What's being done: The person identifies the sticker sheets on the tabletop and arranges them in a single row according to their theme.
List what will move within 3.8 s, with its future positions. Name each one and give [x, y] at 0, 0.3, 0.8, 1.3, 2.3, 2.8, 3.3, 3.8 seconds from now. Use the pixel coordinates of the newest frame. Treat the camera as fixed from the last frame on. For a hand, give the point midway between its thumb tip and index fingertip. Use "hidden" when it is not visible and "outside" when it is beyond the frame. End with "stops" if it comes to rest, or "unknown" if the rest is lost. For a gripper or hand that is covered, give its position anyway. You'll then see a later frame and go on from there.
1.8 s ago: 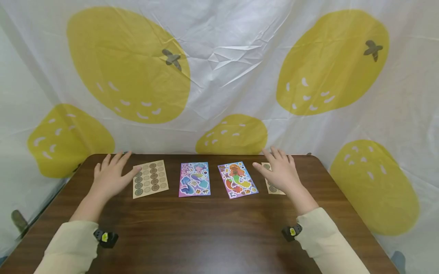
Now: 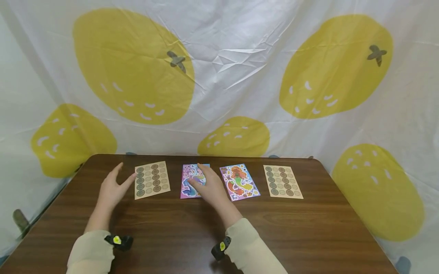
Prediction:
right hand: [198, 169] [190, 172] [180, 178] [175, 183] [173, 183] stops

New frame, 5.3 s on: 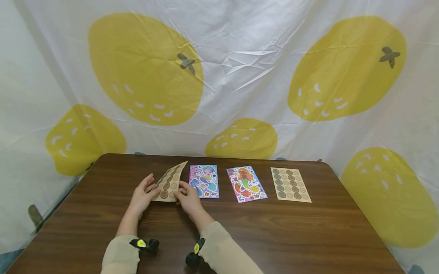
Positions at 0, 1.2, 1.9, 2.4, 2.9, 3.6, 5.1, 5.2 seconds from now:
tan sheet of round stickers: [169, 182] [167, 184] [166, 187] [163, 194] [161, 200] [157, 209] [146, 228] [146, 228]
left hand: [163, 178] [158, 179] [160, 182] [157, 185] [155, 189] [151, 196] [140, 213] [140, 214]
right hand: [180, 184] [187, 184] [187, 188] [185, 191] [184, 197] [181, 202] [171, 218] [171, 219]

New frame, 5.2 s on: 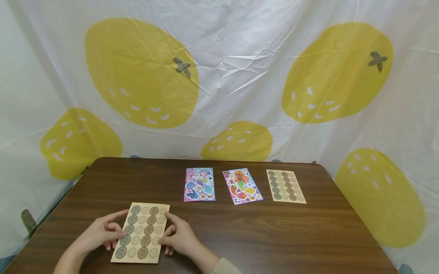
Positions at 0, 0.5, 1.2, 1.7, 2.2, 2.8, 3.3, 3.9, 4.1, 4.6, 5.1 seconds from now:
left hand: [135, 217] [135, 219] [139, 221] [141, 222] [141, 221] [140, 220] [139, 219] [139, 215] [142, 212] [153, 204] [170, 197]
right hand: [167, 221] [167, 224] [167, 225] [167, 225] [167, 225] [165, 224] [165, 222] [167, 217] [170, 215] [179, 211] [193, 205]

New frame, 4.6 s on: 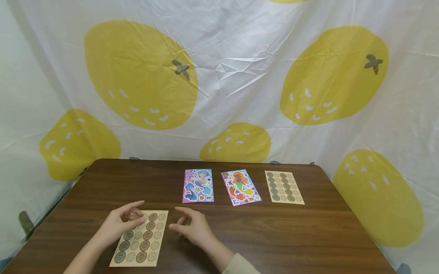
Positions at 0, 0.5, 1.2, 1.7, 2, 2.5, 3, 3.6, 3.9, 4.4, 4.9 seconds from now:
left hand: [152, 205] [168, 198] [193, 194] [210, 194] [218, 193] [230, 194] [242, 194] [252, 193] [257, 190] [264, 186] [270, 187]
right hand: [177, 212] [192, 206] [218, 199] [232, 196] [240, 194] [255, 192] [273, 190] [291, 187] [294, 186] [298, 185] [301, 185]

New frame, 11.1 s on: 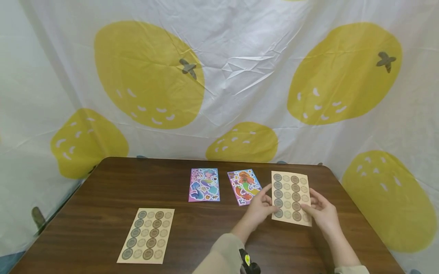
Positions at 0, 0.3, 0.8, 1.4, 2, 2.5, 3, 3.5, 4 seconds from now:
tan sheet of round stickers: [291, 198] [289, 198] [285, 199] [279, 201] [269, 206] [258, 208] [249, 210] [238, 212] [228, 215]
left hand: [275, 192] [272, 192] [268, 192] [262, 191] [252, 193] [242, 194] [234, 197] [223, 199] [214, 202]
right hand: [303, 192] [301, 191] [298, 193] [293, 194] [284, 196] [274, 197] [267, 199] [257, 200] [247, 203]

